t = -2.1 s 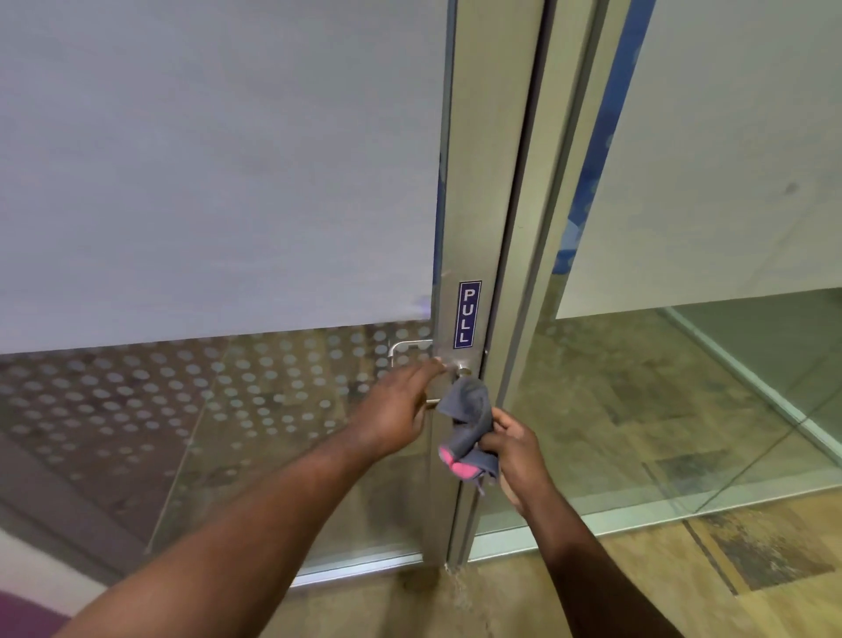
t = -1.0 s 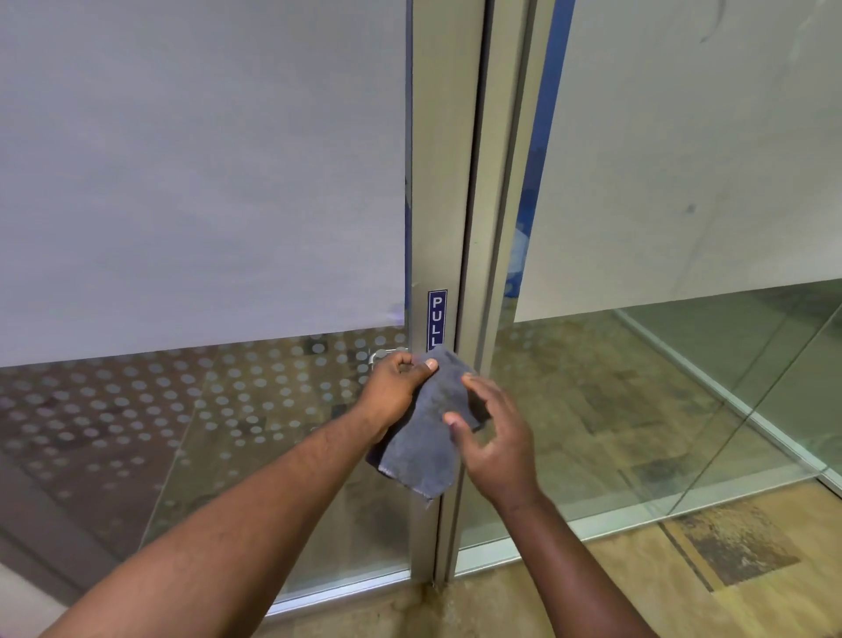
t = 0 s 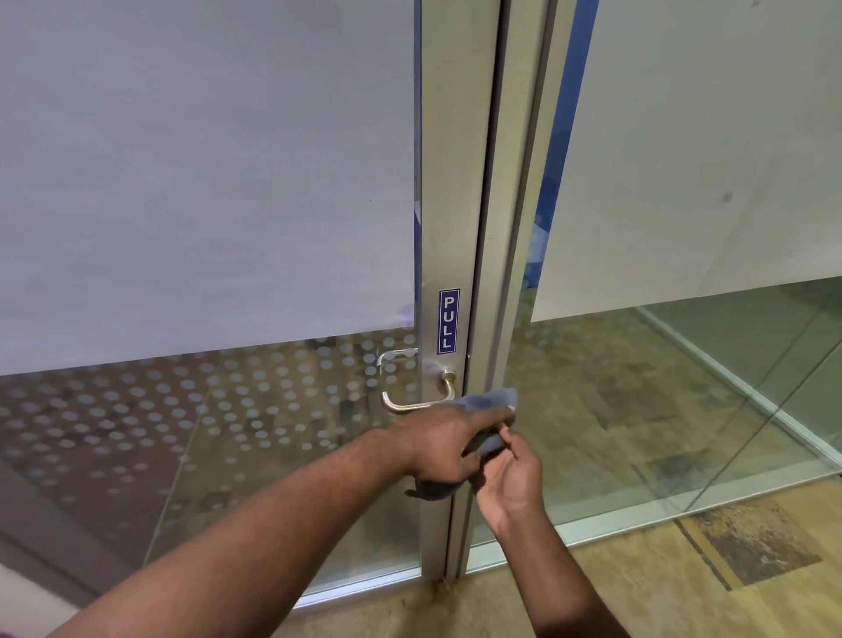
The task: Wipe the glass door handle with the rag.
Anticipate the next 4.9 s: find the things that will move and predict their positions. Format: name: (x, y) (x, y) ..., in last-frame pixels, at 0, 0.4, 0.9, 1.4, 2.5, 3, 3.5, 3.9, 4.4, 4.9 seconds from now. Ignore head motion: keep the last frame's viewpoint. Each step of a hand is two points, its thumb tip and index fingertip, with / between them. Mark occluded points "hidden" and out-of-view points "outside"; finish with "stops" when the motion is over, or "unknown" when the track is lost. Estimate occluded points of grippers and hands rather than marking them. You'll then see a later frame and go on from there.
grey and pink rag: (476, 441) (480, 428) (458, 384) (444, 383) (438, 389) (424, 417) (424, 423) (391, 442) (423, 424) (434, 410)
left hand: (482, 450)/(511, 407) (415, 291)/(441, 253) (396, 265)/(418, 234) stops
right hand: (501, 430)/(481, 416) (513, 413)/(495, 407) (457, 382)/(468, 364) (437, 385)/(443, 383) (432, 386)/(448, 380) (432, 378)/(441, 382) (442, 389)/(436, 393) (423, 418)/(408, 408) (460, 401)/(444, 387) (440, 386)/(446, 375)

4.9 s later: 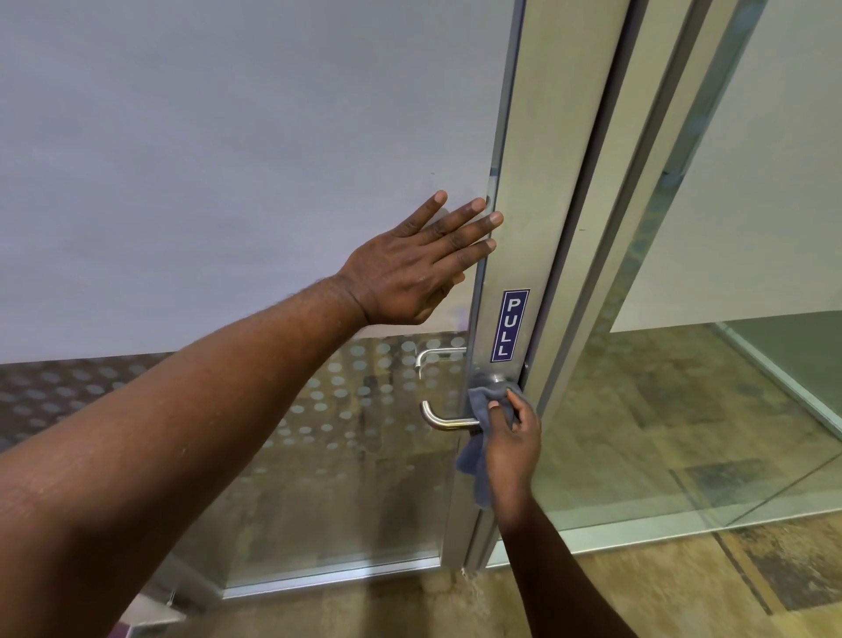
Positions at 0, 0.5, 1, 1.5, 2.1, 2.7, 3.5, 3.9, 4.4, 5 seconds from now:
grey and pink rag: (483, 429) (428, 432) (490, 450) (488, 396) (467, 409) (504, 403) (513, 485) (514, 512) (506, 491) (490, 405)
left hand: (455, 262)/(486, 223) (453, 260)/(484, 223) (452, 262)/(484, 224) (454, 261)/(484, 224) (453, 263)/(484, 226) (454, 265)/(487, 227) (493, 452)/(489, 448) (504, 527)/(487, 436) (482, 465)/(476, 462) (453, 255)/(492, 220)
right hand: (492, 401)/(499, 388) (472, 417)/(459, 406) (523, 431)/(507, 434) (481, 433)/(487, 414) (421, 436)/(422, 400) (527, 433)/(508, 404) (525, 475)/(525, 443) (529, 504)/(545, 436) (516, 486)/(512, 458) (492, 388)/(498, 389)

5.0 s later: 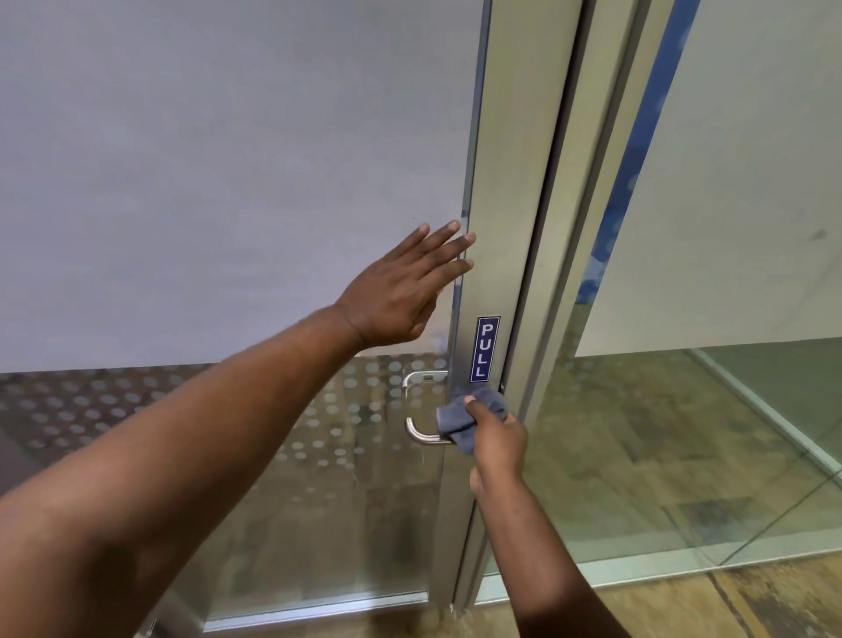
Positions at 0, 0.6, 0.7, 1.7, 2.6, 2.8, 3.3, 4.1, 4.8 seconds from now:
grey and pink rag: (466, 418) (442, 407) (442, 400) (448, 368) (482, 389) (482, 382) (485, 362) (490, 417) (479, 442)
right hand: (468, 403)/(472, 404) (442, 410)/(452, 394) (441, 400)/(449, 385) (450, 364)/(458, 356) (444, 404)/(480, 381) (447, 396)/(482, 373) (462, 386)/(491, 353) (483, 428)/(484, 420) (478, 452)/(478, 430)

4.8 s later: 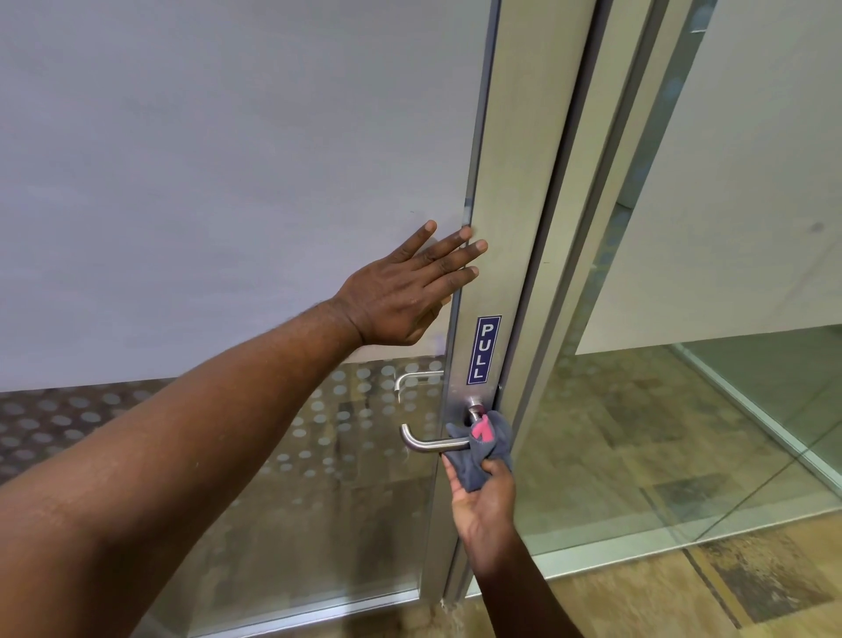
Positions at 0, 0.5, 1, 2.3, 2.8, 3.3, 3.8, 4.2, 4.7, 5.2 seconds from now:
grey and pink rag: (479, 447) (421, 471) (414, 496) (501, 478) (472, 445) (502, 378) (564, 428) (638, 531) outside outside
left hand: (441, 286)/(468, 256) (439, 314)/(468, 284) (402, 459)/(433, 411) (445, 401)/(462, 415) (509, 362)/(512, 371) (467, 298)/(493, 313) (497, 363)/(524, 371) (636, 429)/(627, 436) outside outside
right hand: (479, 459)/(478, 435) (425, 477)/(422, 457) (422, 483)/(397, 472) (581, 458)/(569, 439) (534, 414)/(548, 367) (614, 440)/(524, 432) (620, 430)/(626, 402) (717, 464)/(715, 427) outside unknown

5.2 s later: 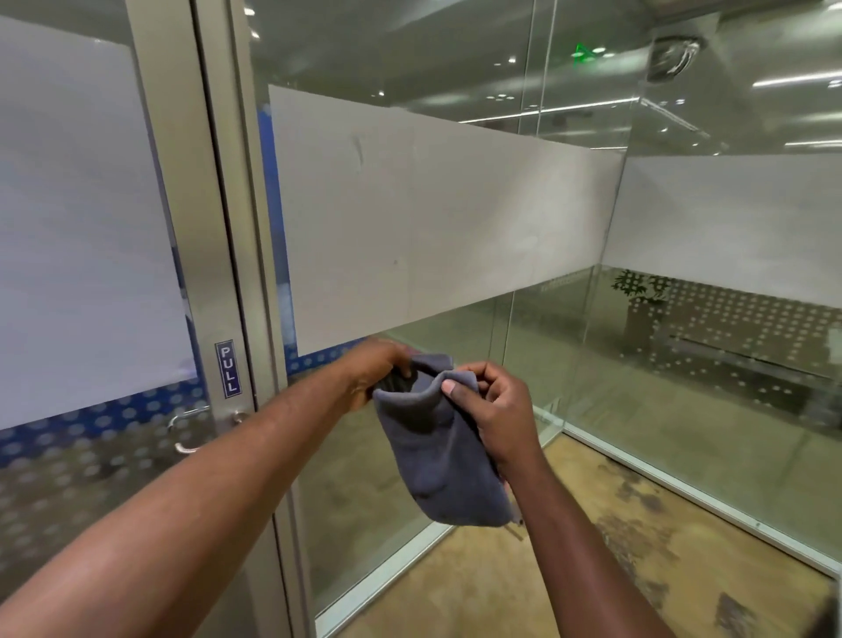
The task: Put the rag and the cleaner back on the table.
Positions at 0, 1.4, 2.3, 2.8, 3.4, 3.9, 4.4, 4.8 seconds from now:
grey and pink rag: (441, 441) (766, 471) outside outside outside outside outside outside
left hand: (405, 378)/(424, 372) (766, 377)/(790, 400) outside outside outside outside outside outside
right hand: (445, 387)/(448, 382) outside/(833, 443) outside outside outside outside outside outside

